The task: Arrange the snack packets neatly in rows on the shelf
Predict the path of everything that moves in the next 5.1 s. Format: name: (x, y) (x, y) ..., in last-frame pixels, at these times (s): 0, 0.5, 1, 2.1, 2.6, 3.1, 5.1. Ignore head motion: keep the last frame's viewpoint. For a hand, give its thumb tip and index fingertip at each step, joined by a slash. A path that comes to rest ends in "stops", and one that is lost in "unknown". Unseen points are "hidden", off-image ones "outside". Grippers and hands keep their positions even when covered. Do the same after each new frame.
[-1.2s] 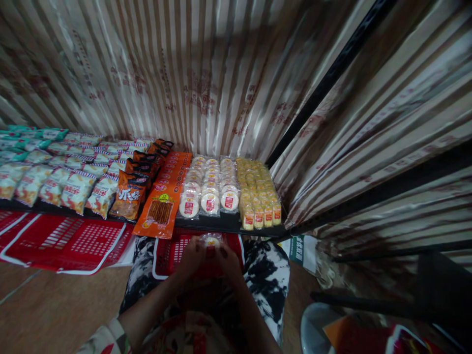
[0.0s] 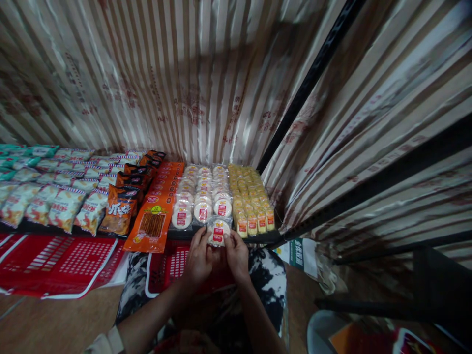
round white rice cracker packet: (218, 234) (221, 224) (223, 222) (225, 216) stops
left hand: (207, 247)/(211, 233) (218, 246)/(224, 232) (223, 247)/(227, 231) (224, 243)/(227, 227) stops
right hand: (226, 234)/(224, 231) (230, 227)/(228, 222) (228, 231)/(233, 219) (227, 235)/(226, 223) stops

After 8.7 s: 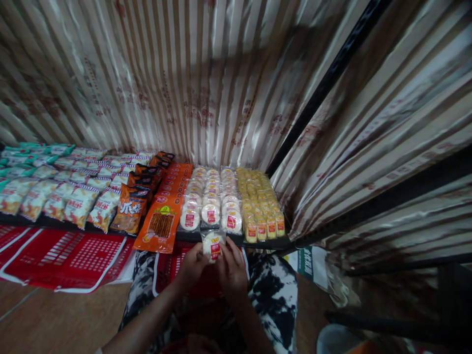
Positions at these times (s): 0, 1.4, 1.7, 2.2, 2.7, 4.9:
round white rice cracker packet: (214, 247) (212, 226) (212, 225) (211, 223) stops
left hand: (211, 255)/(212, 251) (205, 236)/(203, 222) (204, 236)/(205, 224) (204, 237)/(207, 229) (204, 239)/(207, 231) (214, 264)/(219, 268)
right hand: (222, 256)/(219, 243) (210, 236)/(214, 223) (211, 236)/(213, 221) stops

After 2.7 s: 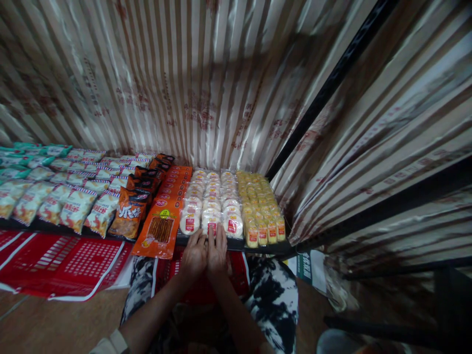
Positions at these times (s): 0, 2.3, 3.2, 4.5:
left hand: (204, 244)/(207, 235) (214, 270)/(219, 275) (199, 215)/(197, 203) (204, 219)/(201, 206)

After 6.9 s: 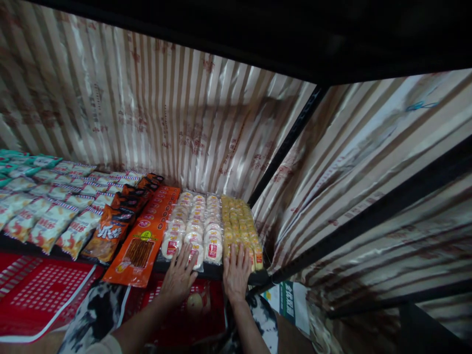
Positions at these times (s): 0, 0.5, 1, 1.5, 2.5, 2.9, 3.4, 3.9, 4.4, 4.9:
left hand: (193, 270)/(199, 252) (188, 229)/(193, 221) (184, 189)/(188, 188) (184, 189)/(186, 190) (184, 192)/(184, 194) (183, 192)/(184, 194) (183, 190)/(184, 192) (181, 194)/(182, 196) stops
right hand: (227, 258)/(233, 245) (225, 231)/(229, 218) (198, 189)/(194, 189) (192, 191)/(190, 193) (194, 196)/(192, 198) (194, 195)/(192, 196) (193, 193)/(192, 194) (191, 200)/(190, 200) stops

